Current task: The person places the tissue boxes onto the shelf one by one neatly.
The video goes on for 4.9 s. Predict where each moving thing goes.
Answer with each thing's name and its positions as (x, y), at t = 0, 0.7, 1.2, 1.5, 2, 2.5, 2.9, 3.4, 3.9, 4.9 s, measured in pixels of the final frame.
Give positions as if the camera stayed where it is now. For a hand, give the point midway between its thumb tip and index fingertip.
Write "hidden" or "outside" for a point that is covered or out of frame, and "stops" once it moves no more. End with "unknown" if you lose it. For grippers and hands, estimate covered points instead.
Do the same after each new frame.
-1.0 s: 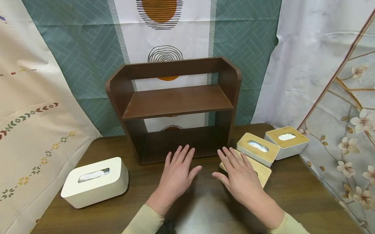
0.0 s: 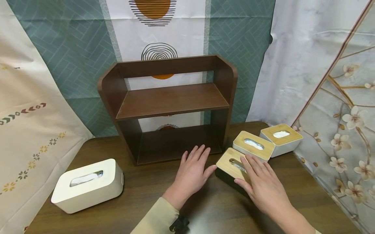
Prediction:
dark green tissue box with bamboo lid: (240, 169) (240, 169) (240, 169) (240, 169) (240, 169) (241, 170) (241, 171) (238, 172) (234, 173) (211, 167)
left hand: (211, 158) (219, 159) (222, 159) (222, 160) (223, 161) (224, 162) (223, 162) (221, 164) (217, 166) (194, 163)
right hand: (236, 169) (252, 176) (256, 178) (256, 179) (257, 181) (255, 181) (254, 181) (250, 182) (247, 182) (224, 172)

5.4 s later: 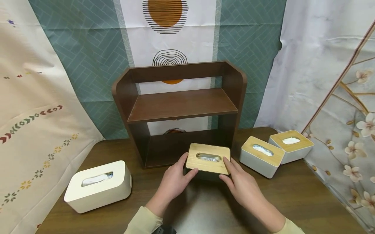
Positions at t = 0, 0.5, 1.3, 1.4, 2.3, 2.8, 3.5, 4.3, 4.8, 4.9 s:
dark green tissue box with bamboo lid: (208, 162) (197, 156) (188, 151) (187, 151) (179, 149) (173, 148) (170, 148) (167, 148) stops
left hand: (191, 161) (181, 157) (170, 154) (170, 153) (162, 151) (157, 153) (153, 152) (150, 152) stops
right hand: (220, 168) (208, 160) (199, 154) (198, 153) (189, 150) (184, 148) (180, 149) stops

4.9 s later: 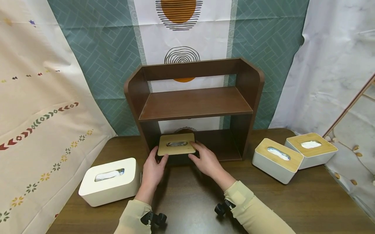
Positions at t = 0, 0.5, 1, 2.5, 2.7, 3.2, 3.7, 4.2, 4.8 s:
left hand: (160, 151) (160, 151) (160, 152) (159, 152) (159, 152) (159, 153) (159, 152) (163, 150) (170, 148)

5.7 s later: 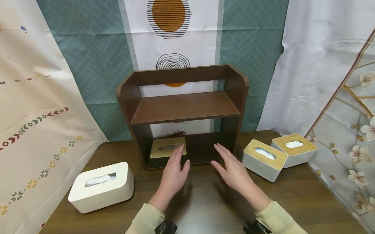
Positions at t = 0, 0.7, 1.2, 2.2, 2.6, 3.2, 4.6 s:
left hand: (185, 153) (210, 156) (225, 158) (243, 158) (247, 156) (248, 153) (249, 152)
right hand: (212, 154) (230, 157) (244, 158) (270, 158) (276, 159) (277, 162) (275, 166)

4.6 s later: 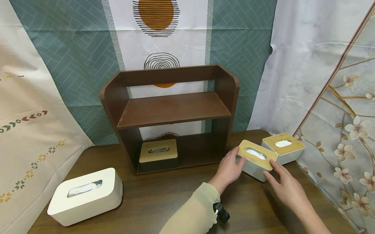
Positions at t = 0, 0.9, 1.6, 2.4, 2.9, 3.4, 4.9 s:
gray tissue box with bamboo lid: (255, 159) (255, 163) (256, 166) (255, 168) (252, 170) (247, 172) (224, 172)
left hand: (241, 152) (240, 158) (239, 160) (237, 162) (234, 165) (229, 168) (207, 169)
right hand: (266, 166) (268, 167) (270, 167) (270, 168) (268, 170) (262, 172) (239, 171)

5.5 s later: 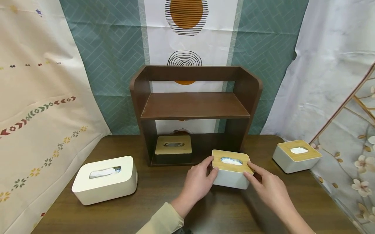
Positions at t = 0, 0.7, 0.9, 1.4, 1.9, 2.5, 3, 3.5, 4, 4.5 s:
gray tissue box with bamboo lid: (231, 168) (223, 159) (221, 158) (218, 153) (218, 148) (217, 146) stops
left hand: (214, 163) (206, 157) (204, 155) (203, 151) (203, 147) stops
right hand: (244, 168) (236, 160) (234, 158) (231, 153) (230, 148) (228, 145) stops

